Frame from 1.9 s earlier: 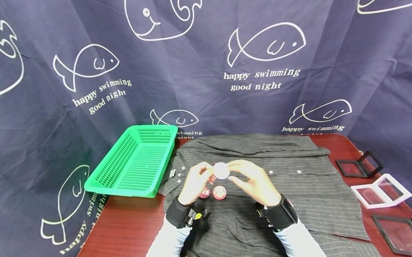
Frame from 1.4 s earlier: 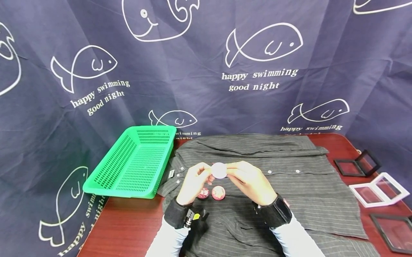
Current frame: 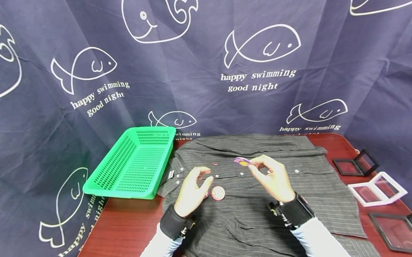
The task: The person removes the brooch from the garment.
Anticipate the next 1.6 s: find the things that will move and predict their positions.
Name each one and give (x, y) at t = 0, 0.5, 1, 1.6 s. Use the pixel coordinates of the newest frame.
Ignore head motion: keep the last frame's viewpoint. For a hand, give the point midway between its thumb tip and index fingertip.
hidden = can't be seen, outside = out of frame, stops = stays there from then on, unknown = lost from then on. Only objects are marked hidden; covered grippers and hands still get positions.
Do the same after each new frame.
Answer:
purple and yellow round brooch: (243, 161) (266, 159) (290, 162) (314, 167)
left hand: (215, 175) (204, 178) (200, 190) (200, 199)
right hand: (254, 166) (278, 164) (301, 168) (324, 171)

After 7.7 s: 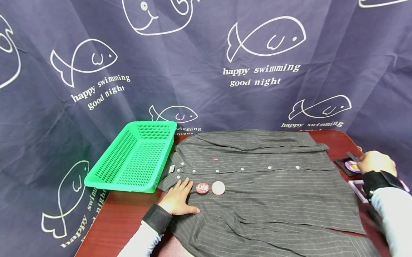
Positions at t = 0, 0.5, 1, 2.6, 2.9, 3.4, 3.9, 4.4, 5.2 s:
right hand: (369, 164) (360, 168) (354, 169) (334, 153) (308, 148) (269, 151) (240, 164) (219, 176) (213, 186)

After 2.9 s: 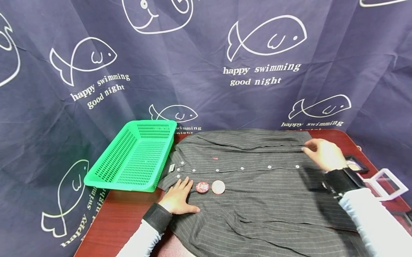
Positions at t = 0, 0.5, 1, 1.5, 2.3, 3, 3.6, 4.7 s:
right hand: (308, 148) (269, 151) (240, 163) (219, 175) (213, 185) (214, 189) (213, 188) (210, 185)

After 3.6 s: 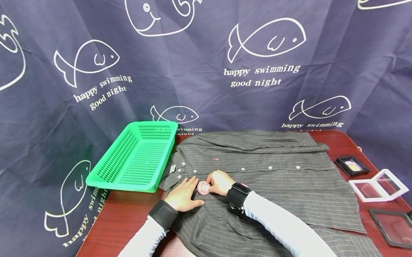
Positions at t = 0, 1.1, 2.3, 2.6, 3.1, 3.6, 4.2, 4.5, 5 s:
red and white round brooch: (203, 188) (203, 187) (201, 191) (201, 192) (203, 191) (204, 193) (204, 194) (204, 195) (203, 197)
right hand: (214, 188) (211, 185) (211, 191) (211, 192) (212, 193) (212, 194) (209, 195) (209, 197) (210, 198)

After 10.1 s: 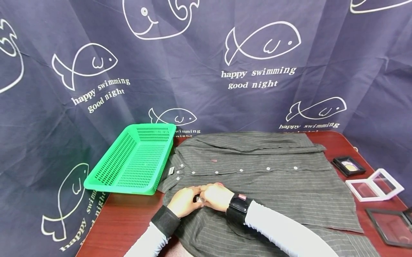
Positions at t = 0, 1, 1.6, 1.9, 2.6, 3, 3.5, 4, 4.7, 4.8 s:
red and white round brooch: (200, 201) (201, 199) (201, 198) (201, 195) stops
right hand: (207, 203) (211, 203) (210, 201) (210, 199) (210, 195) stops

